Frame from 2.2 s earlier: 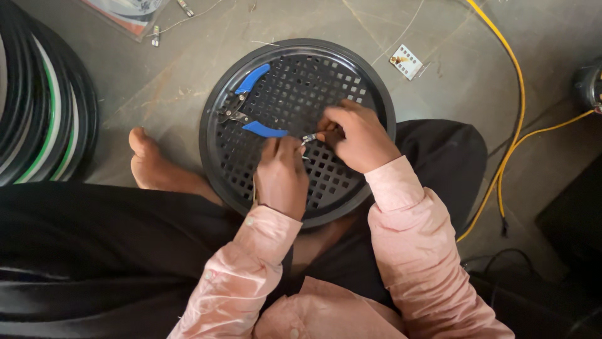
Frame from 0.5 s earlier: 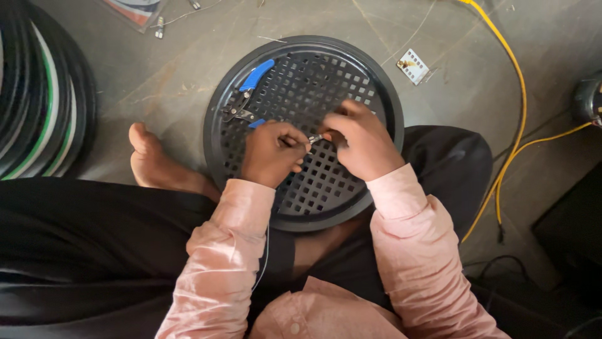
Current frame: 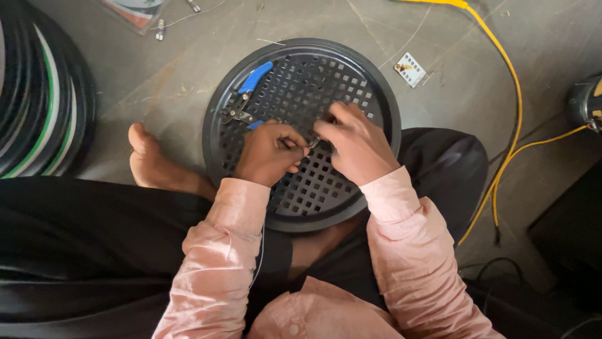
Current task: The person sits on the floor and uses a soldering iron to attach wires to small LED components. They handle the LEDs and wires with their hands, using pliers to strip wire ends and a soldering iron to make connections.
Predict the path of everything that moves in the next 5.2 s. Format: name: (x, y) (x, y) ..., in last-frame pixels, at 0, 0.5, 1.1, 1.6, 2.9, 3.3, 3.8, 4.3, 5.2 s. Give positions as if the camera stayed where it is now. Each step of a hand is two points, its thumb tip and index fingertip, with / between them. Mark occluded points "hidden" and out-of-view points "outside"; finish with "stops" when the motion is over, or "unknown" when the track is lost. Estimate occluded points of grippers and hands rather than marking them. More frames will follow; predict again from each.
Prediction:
yellow soldering iron: (437, 2) (437, 2) (437, 2) (437, 2) outside outside outside outside outside
short piece of solder wire: (271, 41) (271, 41) (271, 41) (263, 42) hidden (303, 8) stops
right hand: (337, 147)/(319, 129) (332, 146)/(320, 131) (318, 127)/(317, 114) (270, 48)/(270, 41) outside outside outside outside outside

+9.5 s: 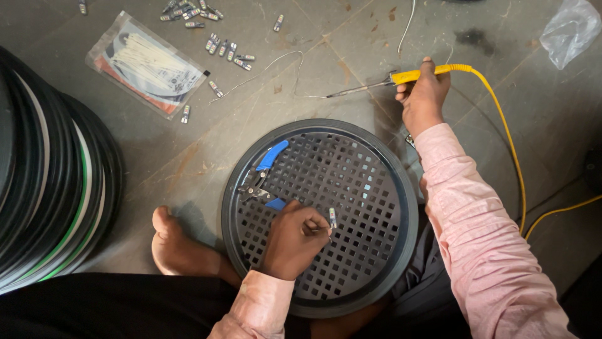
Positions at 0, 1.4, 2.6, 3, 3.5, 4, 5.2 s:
yellow soldering iron: (404, 77) (489, 176) (452, 174) (432, 190) (447, 187) (409, 190) (400, 185)
small LED bulb: (332, 217) (336, 231) (332, 223) (328, 216) (323, 211) stops
thin white wire: hidden (319, 246) (309, 241) (310, 235) (307, 230) (309, 231) (273, 254)
left hand: (327, 235)/(325, 231) (330, 245)/(328, 245) (327, 242)/(323, 238) (323, 232)/(318, 232) (320, 228)/(313, 224) stops
right hand: (428, 59)/(427, 62) (546, 159)/(508, 163) (503, 150)/(482, 156) (480, 166)/(466, 171) (487, 170)/(458, 188) (448, 168)/(427, 181) (436, 157)/(420, 177)

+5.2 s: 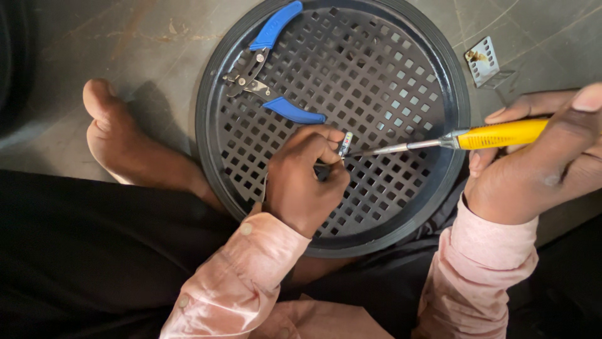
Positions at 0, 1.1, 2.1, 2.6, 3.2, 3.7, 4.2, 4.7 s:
yellow soldering iron: (482, 137) (484, 138) (481, 136) (477, 127) outside outside outside outside
small LED bulb: (345, 143) (343, 139) (342, 137) (340, 133) (351, 139) (357, 141) stops
left hand: (337, 163)/(331, 161) (338, 163)/(330, 161) (338, 160)/(332, 156) (336, 159)/(330, 156) (343, 156)/(336, 157) (349, 161)/(343, 161) stops
right hand: (585, 112)/(515, 132) (594, 118)/(510, 136) (587, 109)/(508, 131) (576, 93)/(572, 90) outside outside outside outside

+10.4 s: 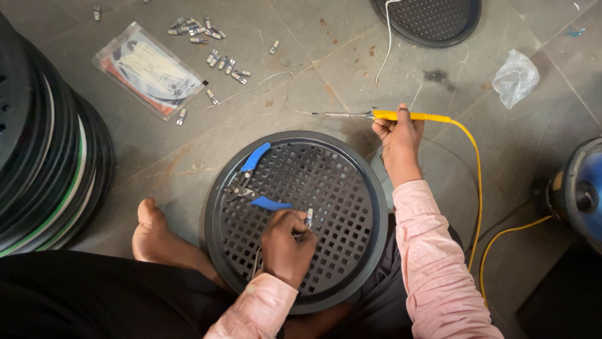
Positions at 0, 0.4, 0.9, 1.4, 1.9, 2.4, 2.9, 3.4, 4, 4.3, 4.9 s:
yellow soldering iron: (384, 115) (384, 115) (383, 115) (383, 116) (382, 117) (383, 118) (383, 120) (438, 160) (396, 218) stops
right hand: (403, 105)/(403, 108) (403, 106)/(403, 108) (403, 106)/(403, 108) (402, 106)/(403, 109) (402, 108)/(402, 109) (402, 108)/(402, 110) (403, 111)/(403, 113) (483, 149)/(473, 147) (419, 197)/(431, 209) (416, 200)/(428, 210) (410, 199)/(428, 209)

